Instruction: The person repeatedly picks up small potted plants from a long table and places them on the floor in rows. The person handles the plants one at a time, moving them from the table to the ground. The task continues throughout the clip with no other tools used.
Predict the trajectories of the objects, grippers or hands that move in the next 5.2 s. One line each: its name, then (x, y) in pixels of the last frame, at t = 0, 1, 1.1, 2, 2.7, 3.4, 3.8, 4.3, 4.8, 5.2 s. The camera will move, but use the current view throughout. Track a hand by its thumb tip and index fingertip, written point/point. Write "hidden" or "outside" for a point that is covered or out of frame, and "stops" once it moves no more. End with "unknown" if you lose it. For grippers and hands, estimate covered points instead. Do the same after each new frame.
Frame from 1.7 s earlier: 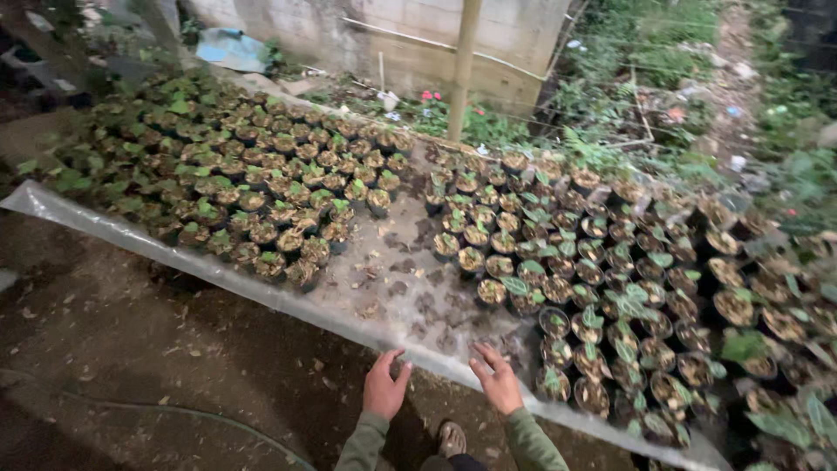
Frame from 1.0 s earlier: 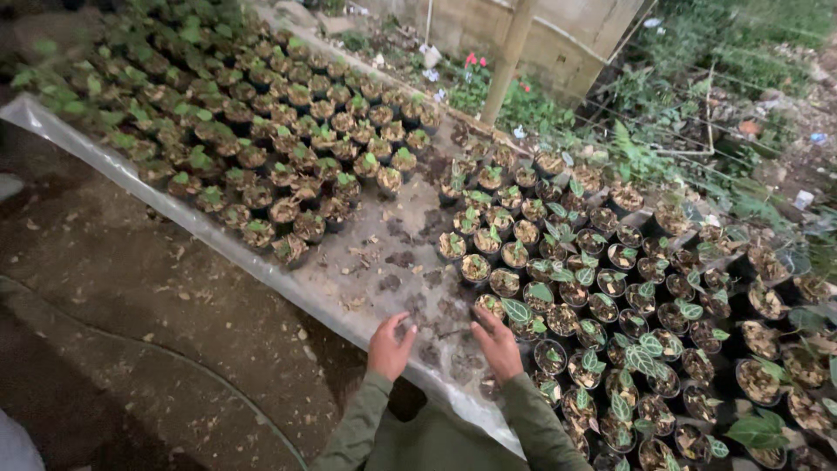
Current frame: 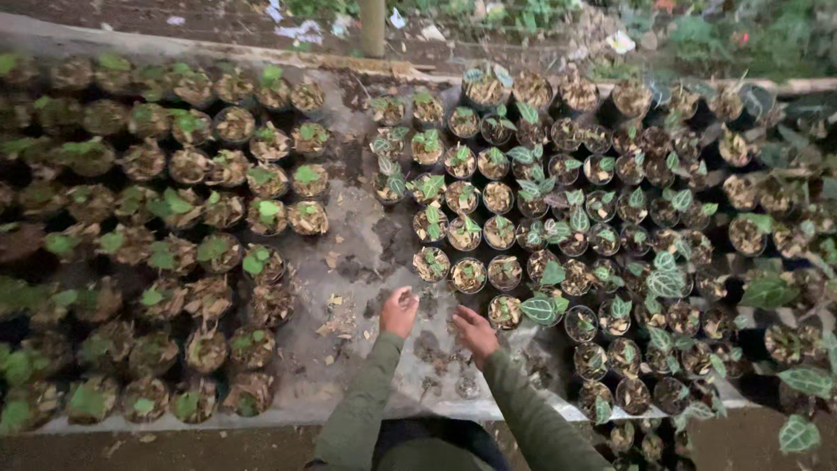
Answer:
small black pot with dark-leaved seedling: (432, 264) (433, 271) (431, 272) (492, 330) (620, 447) outside outside outside outside (652, 403)
left hand: (419, 296)/(412, 285) (417, 269)/(418, 255) (415, 271)/(415, 258) (483, 335)/(481, 323) (612, 449)/(609, 440) outside outside outside outside/(696, 470) (657, 406)/(655, 397)
right hand: (454, 317)/(457, 307) (440, 289)/(452, 280) (440, 291)/(451, 282) (524, 363)/(520, 346) outside outside outside outside outside outside/(732, 467)

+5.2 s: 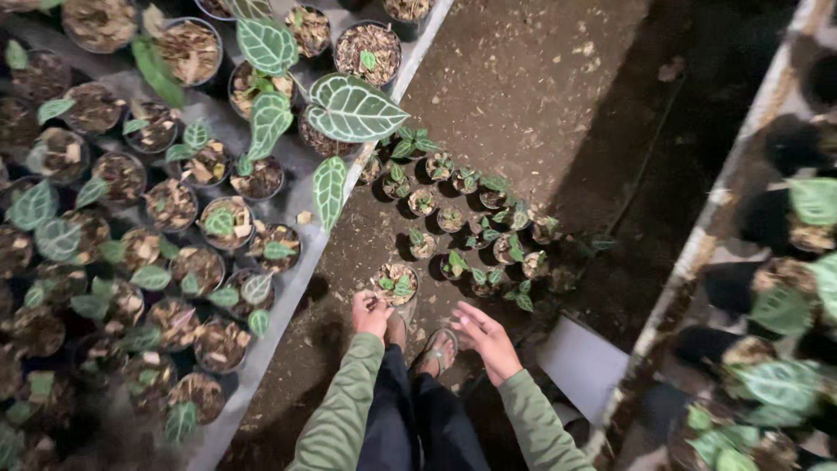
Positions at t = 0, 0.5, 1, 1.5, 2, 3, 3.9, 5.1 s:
small black pot with dark-leaved seedling: (395, 284) (401, 250) (400, 252) (400, 250) (391, 243) stops
left hand: (384, 296)/(375, 289) (394, 262)/(385, 256) (393, 263)/(386, 258) (394, 261)/(385, 255) (402, 279)/(396, 274) (397, 406)/(386, 377) outside outside
right hand: (464, 319)/(458, 305) (467, 274)/(465, 265) (464, 268)/(462, 258) (466, 267)/(463, 259) (469, 275)/(465, 265) (457, 433)/(458, 391) outside outside

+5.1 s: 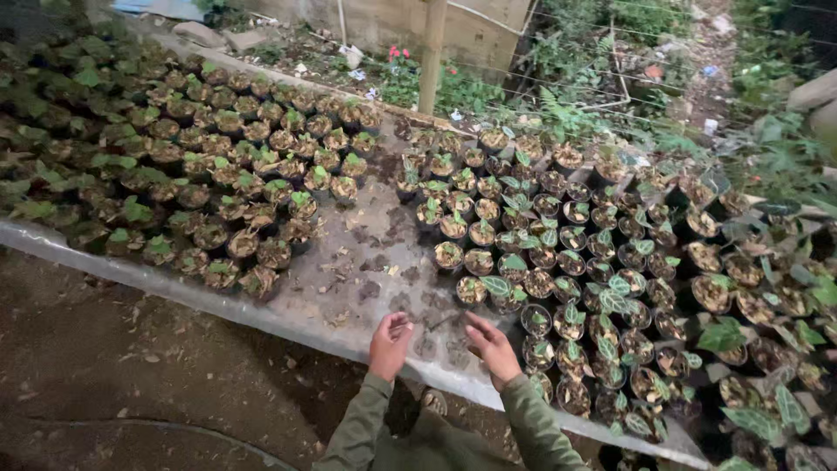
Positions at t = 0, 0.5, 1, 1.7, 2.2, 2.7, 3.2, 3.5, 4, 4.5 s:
small black pot with tiny green seedling: (447, 258) (447, 258) (447, 258) (432, 242) (428, 247) (415, 246) (412, 275) (436, 310) (474, 375) (481, 426)
left hand: (410, 328)/(404, 317) (429, 300)/(424, 293) (421, 266)/(419, 261) (422, 232)/(423, 225) (415, 240)/(419, 234) (398, 239)/(400, 235) (398, 269)/(399, 263) (422, 300)/(423, 293) (463, 354)/(467, 347) (478, 402)/(485, 399)
right hand: (471, 331)/(468, 317) (472, 301)/(469, 292) (448, 280)/(447, 278) (433, 253)/(440, 264) (431, 250)/(438, 261) (423, 250)/(427, 255) (420, 282)/(426, 281) (446, 324)/(451, 323) (473, 395)/(479, 399) (473, 442)/(480, 446)

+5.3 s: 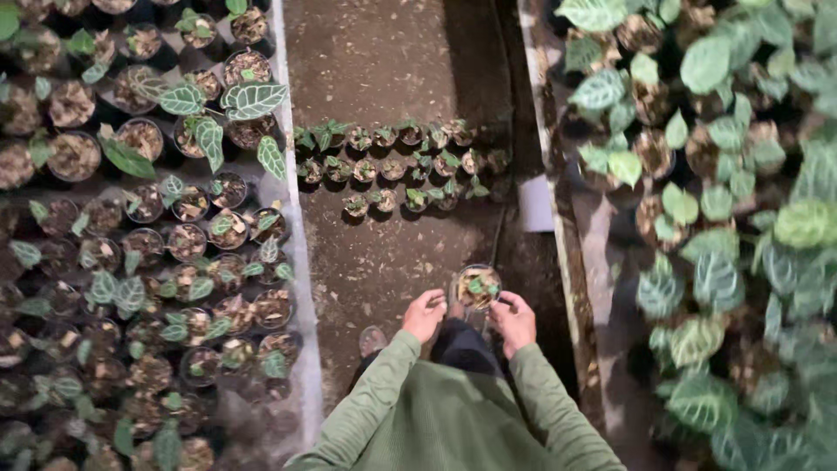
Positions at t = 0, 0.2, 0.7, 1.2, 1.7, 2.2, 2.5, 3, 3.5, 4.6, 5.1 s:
small black pot with tiny green seedling: (477, 288) (466, 249) (402, 199) (355, 191) (344, 197) stops
left hand: (445, 305)/(443, 291) (449, 275)/(443, 265) (402, 234)/(395, 231) (350, 223)/(346, 224) (341, 225)/(335, 225) (338, 224)/(335, 224) (352, 229)/(350, 231) (410, 226)/(407, 223) (440, 210)/(434, 202) (339, 375)/(331, 367) outside
right hand: (493, 303)/(499, 294) (484, 267)/(484, 258) (439, 211)/(436, 205) (434, 202)/(432, 200) (427, 196)/(425, 194) (422, 197)/(420, 196) (423, 196)/(420, 195) (456, 199)/(452, 196) (486, 209)/(480, 203) (385, 336)/(375, 325) (306, 414)/(299, 407)

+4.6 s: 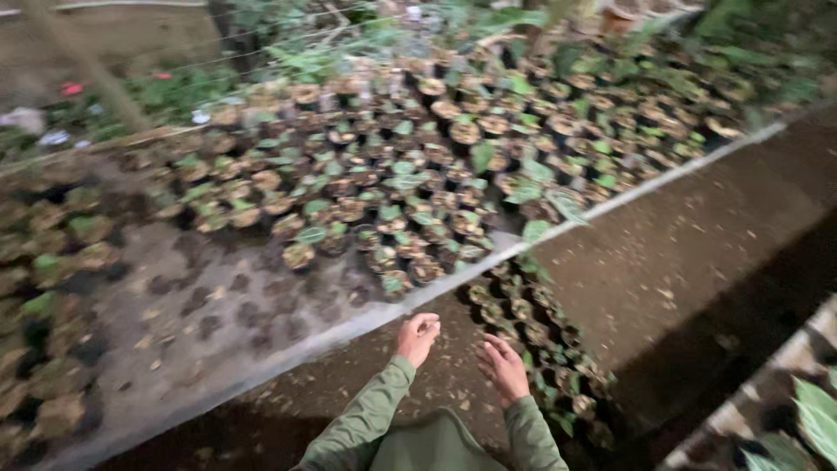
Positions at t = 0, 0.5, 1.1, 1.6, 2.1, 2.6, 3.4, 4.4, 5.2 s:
small black pot with sprout and wood chips: (299, 256) (299, 256) (299, 256) (299, 256) (330, 249) (333, 265) (307, 272) (456, 342) (499, 364)
left hand: (439, 324)/(438, 316) (327, 319)/(327, 313) (325, 289)/(323, 288) (317, 248)/(308, 244) (321, 256)/(314, 252) (323, 278)/(318, 274) (294, 281)/(295, 272) (443, 336)/(445, 325) (482, 362)/(482, 353)
right hand: (488, 344)/(484, 335) (392, 314)/(389, 308) (365, 278)/(364, 277) (347, 252)/(348, 249) (342, 258)/(344, 259) (342, 262)/(340, 258) (326, 272)/(328, 267) (467, 366)/(474, 360) (514, 398)/(513, 392)

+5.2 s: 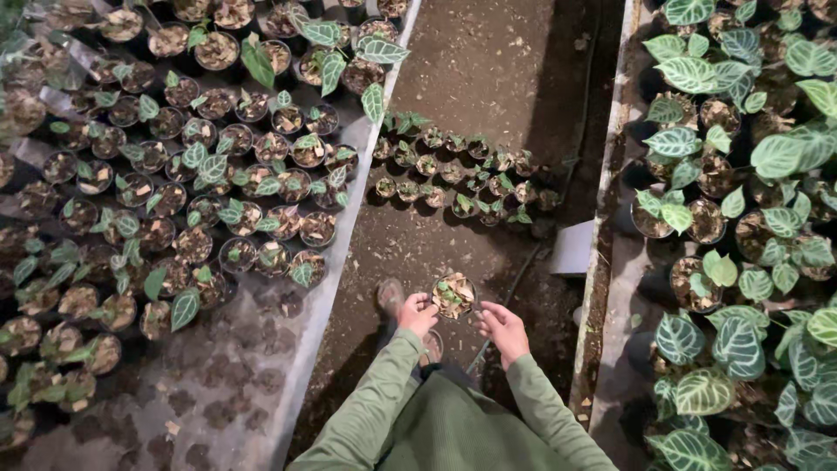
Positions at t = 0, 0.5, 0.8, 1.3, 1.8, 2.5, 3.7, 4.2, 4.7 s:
small black pot with sprout and wood chips: (452, 296) (431, 230) (417, 197) (391, 186) (390, 184) (385, 184) hidden hidden hidden
left hand: (438, 302)/(433, 293) (419, 241)/(413, 235) (410, 209)/(405, 206) (388, 200)/(378, 200) (387, 195)/(380, 195) (392, 204)/(389, 202) (380, 228)/(366, 225) (382, 276)/(364, 281) (361, 361)/(343, 370)
right hand: (486, 314)/(482, 305) (490, 244)/(487, 241) (489, 202)/(485, 201) (497, 189)/(494, 187) (483, 188)/(480, 187) (474, 189)/(470, 187) (420, 207)/(408, 197) (406, 217)/(388, 207) (368, 280)/(345, 271)

